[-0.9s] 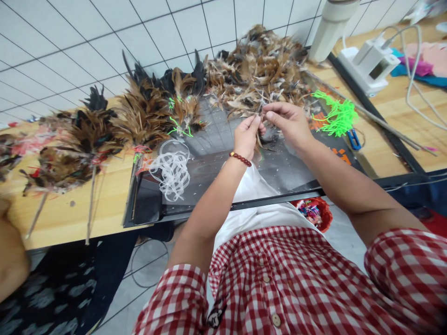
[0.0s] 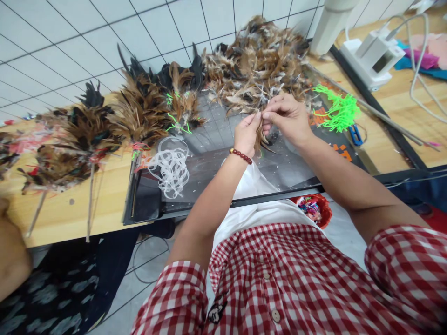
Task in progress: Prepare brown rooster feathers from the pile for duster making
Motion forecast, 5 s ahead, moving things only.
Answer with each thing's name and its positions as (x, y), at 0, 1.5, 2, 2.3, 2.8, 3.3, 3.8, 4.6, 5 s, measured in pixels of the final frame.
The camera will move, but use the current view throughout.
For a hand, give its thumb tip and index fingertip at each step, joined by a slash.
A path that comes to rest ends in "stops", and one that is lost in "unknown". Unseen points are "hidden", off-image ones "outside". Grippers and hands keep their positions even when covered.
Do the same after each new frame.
small bunch of brown rooster feathers: (261, 135) (258, 135) (260, 134) (259, 134) (257, 137) (260, 138) (261, 143) (263, 135) (265, 124)
left hand: (261, 106)/(265, 113) (264, 104)/(264, 116) (265, 102)/(266, 113) (264, 103)/(267, 115) (262, 103)/(265, 117) (269, 105)/(270, 117) (282, 113)/(276, 126) (271, 111)/(269, 125) (252, 106)/(252, 108)
right hand: (259, 115)/(263, 116) (267, 108)/(259, 98) (269, 108)/(260, 98) (267, 108)/(261, 102) (272, 112)/(273, 115) (268, 106)/(265, 104) (273, 110)/(272, 117) (262, 109)/(269, 117) (267, 102)/(275, 111)

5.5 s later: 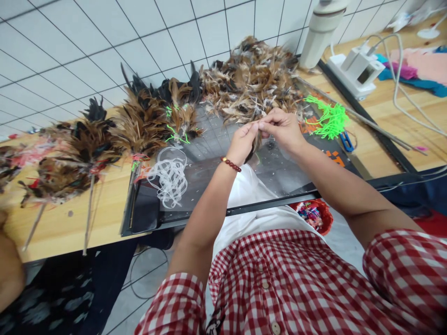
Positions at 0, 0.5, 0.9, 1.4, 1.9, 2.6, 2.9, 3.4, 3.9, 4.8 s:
small bunch of brown rooster feathers: (256, 141) (258, 136) (253, 148) (250, 149) (220, 139) (237, 144) (237, 144) (238, 143) (241, 141) (243, 145)
left hand: (264, 119)/(265, 126) (237, 121)/(230, 111) (267, 122)/(262, 135) (261, 122)/(256, 135) (212, 120)/(217, 125) (236, 116)/(239, 125) (239, 115)/(241, 127) (236, 113)/(239, 124) (237, 118)/(241, 122) (239, 114)/(241, 126)
right hand: (254, 125)/(259, 128) (258, 119)/(265, 123) (254, 124)/(259, 130) (256, 123)/(258, 125) (250, 133)/(246, 133) (242, 110)/(252, 116) (240, 118)/(240, 114) (241, 117)/(246, 122) (234, 132)/(237, 130) (251, 126)/(257, 129)

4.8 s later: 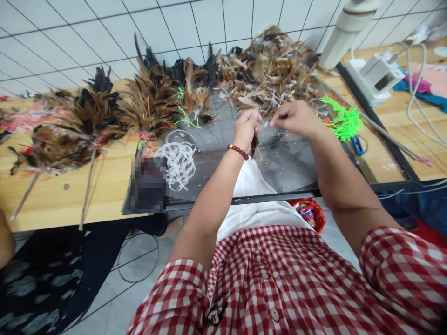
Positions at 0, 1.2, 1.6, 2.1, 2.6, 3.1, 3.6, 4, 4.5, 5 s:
small bunch of brown rooster feathers: (255, 136) (250, 133) (250, 133) (257, 137) (256, 139) (231, 129) (230, 129) (235, 132) (248, 134) (254, 135)
left hand: (256, 104)/(257, 116) (246, 98)/(250, 111) (243, 99)/(249, 110) (265, 105)/(266, 116) (264, 111)/(259, 122) (214, 101)/(222, 110) (216, 108)/(222, 113) (223, 108)/(229, 115) (249, 104)/(250, 117) (257, 107)/(258, 118)
right hand: (266, 118)/(271, 122) (244, 118)/(253, 122) (244, 117)/(255, 120) (253, 101)/(263, 114) (266, 98)/(267, 106) (271, 124)/(268, 123) (254, 107)/(246, 109) (264, 119)/(262, 119) (254, 113)/(261, 116) (252, 114)/(257, 118)

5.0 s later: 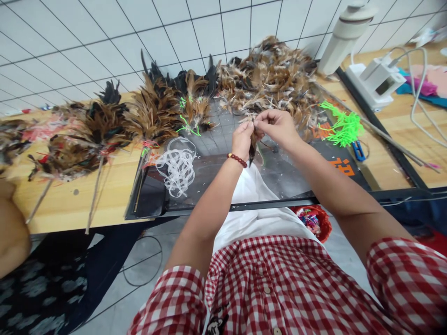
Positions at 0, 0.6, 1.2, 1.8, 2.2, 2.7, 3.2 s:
small bunch of brown rooster feathers: (253, 142) (257, 143) (237, 140) (242, 135) (250, 140) (247, 142) (251, 144)
left hand: (255, 115)/(256, 125) (267, 115)/(267, 125) (227, 112)/(233, 121) (240, 106)/(243, 120) (253, 109)/(254, 122) (248, 114)/(248, 123) (257, 111)/(256, 127)
right hand: (250, 122)/(255, 126) (258, 117)/(264, 123) (258, 132)/(257, 131) (246, 130)/(253, 134) (260, 103)/(266, 114) (256, 109)/(266, 118) (255, 112)/(257, 118)

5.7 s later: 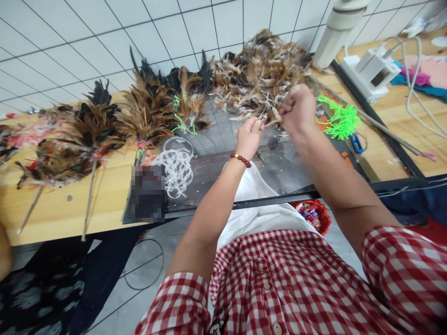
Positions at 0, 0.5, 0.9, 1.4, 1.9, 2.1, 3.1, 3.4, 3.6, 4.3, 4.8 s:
small bunch of brown rooster feathers: (254, 136) (230, 134) (229, 135) (227, 137) (226, 136) (225, 136) (237, 137) (244, 138) (247, 138) (238, 136) (240, 134)
left hand: (259, 109)/(258, 121) (217, 98)/(228, 114) (215, 97)/(224, 116) (221, 103)/(224, 118) (212, 105)/(219, 116) (210, 107)/(217, 118) (232, 111)/(235, 120) (244, 109)/(244, 118) (248, 107)/(250, 118) (237, 107)/(238, 121) (232, 107)/(239, 117)
right hand: (287, 100)/(293, 99) (356, 203)/(365, 218) unknown

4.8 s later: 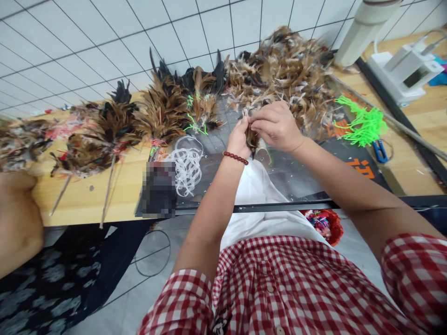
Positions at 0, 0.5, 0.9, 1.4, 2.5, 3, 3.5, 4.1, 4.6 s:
small bunch of brown rooster feathers: (250, 136) (246, 134) (245, 136) (257, 141) (239, 133) (236, 134) (242, 129) (245, 134) (247, 132)
single tan feather: hidden hidden hidden hidden hidden hidden (255, 101) (251, 122) (252, 125)
left hand: (244, 108)/(250, 118) (234, 105)/(241, 118) (239, 106)/(243, 118) (264, 112)/(261, 126) (239, 108)/(243, 118) (225, 113)/(231, 119) (246, 103)/(247, 117) (247, 105)/(249, 119) (250, 106)/(252, 117)
right hand: (251, 126)/(246, 130) (251, 111)/(255, 119) (254, 120)/(261, 124) (263, 115)/(261, 119) (265, 102)/(271, 109) (254, 111)/(256, 111) (263, 111)/(260, 117) (254, 110)/(254, 112) (248, 110)/(256, 111)

